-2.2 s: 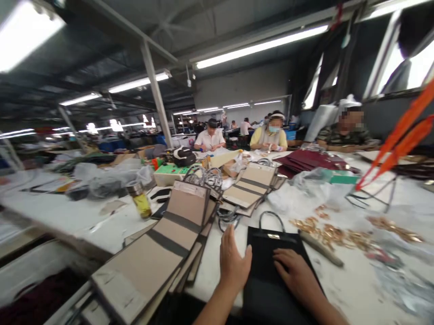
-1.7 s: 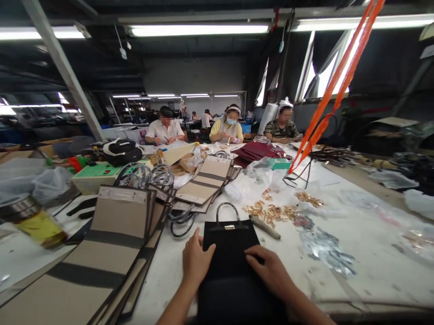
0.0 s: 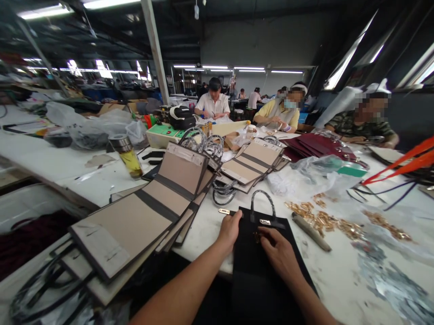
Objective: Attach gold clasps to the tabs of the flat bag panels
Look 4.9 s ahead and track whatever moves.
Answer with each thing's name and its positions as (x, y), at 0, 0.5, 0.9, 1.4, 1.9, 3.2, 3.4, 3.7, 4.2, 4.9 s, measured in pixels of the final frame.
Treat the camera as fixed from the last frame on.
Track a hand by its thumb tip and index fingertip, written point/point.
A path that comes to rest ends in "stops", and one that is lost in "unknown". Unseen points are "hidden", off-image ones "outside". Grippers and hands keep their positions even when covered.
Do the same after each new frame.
black bag panel with beige lining and handles: (264, 271) (263, 274) (263, 275) (262, 273) (264, 274) (280, 267) (275, 267) (275, 271) (274, 270) (272, 274)
small gold clasp: (258, 236) (256, 230) (252, 221) (250, 218) hidden hidden hidden hidden hidden hidden
small gold clasp: hidden hidden hidden hidden hidden (336, 228) (309, 232) (291, 236) (293, 233) (296, 229)
left hand: (240, 211)/(242, 221) (236, 212)/(239, 220) (236, 212)/(238, 222) (235, 213)/(239, 223) (239, 213)/(244, 220) (270, 227)/(273, 212) (275, 230)/(273, 228) (274, 226)/(274, 224) (308, 222)/(303, 221) (286, 235)/(275, 226)
right hand: (261, 235)/(258, 229) (255, 232)/(258, 236) (250, 223)/(255, 234) (248, 221)/(252, 230) (248, 219)/(251, 226) (336, 227)/(336, 233) (312, 233)/(310, 236) (292, 238)/(286, 235) (279, 234)/(274, 232) (295, 229)/(294, 230)

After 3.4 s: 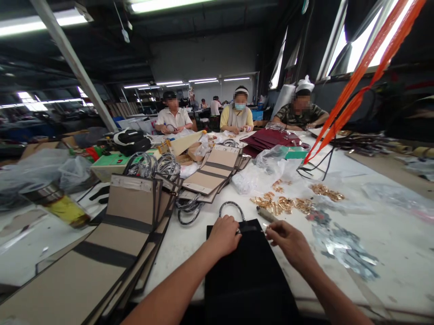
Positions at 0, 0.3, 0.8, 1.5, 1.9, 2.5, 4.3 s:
black bag panel with beige lining and handles: (245, 275) (246, 279) (241, 281) (245, 283) (246, 288) (246, 294) (236, 278)
small gold clasp: (267, 227) (255, 236) (256, 232) (258, 227) (259, 234) (258, 238) hidden
left hand: (241, 235)/(240, 233) (240, 231)/(240, 229) (263, 218)/(262, 218) (252, 236)/(243, 230) (248, 234)/(244, 235) (251, 236)/(246, 236) (254, 254)/(253, 249)
right hand: (268, 228)/(270, 229) (255, 238)/(252, 236) (243, 238)/(239, 238) (257, 228)/(257, 228) (259, 237)/(259, 239) (262, 240)/(261, 243) (246, 244)/(251, 242)

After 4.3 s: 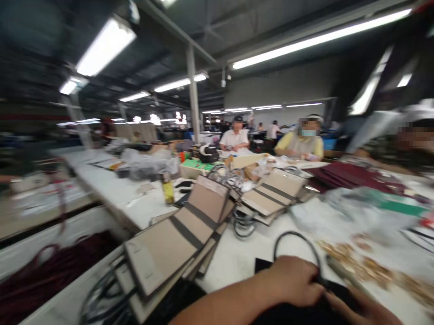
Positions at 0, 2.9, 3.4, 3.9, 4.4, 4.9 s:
black bag panel with beige lining and handles: (298, 311) hidden hidden outside outside outside

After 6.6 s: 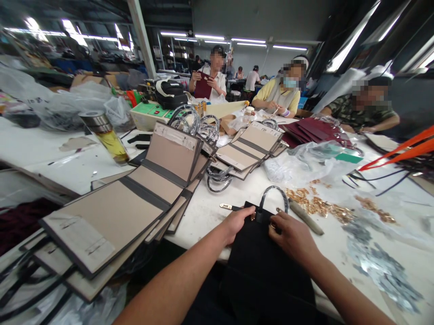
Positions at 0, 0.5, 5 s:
black bag panel with beige lining and handles: (268, 268) (268, 267) (199, 267)
left hand: (254, 209)/(259, 217) (255, 209)/(259, 217) (269, 231)/(257, 223)
right hand: (272, 226)/(271, 228) (273, 227)/(275, 230) (288, 294)/(281, 267)

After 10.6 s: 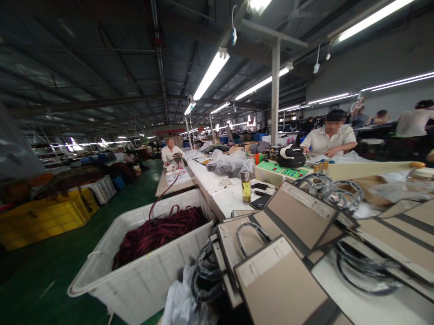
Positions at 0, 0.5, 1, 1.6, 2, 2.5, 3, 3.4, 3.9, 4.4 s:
black bag panel with beige lining and handles: hidden hidden (307, 319) outside outside outside (317, 312) stops

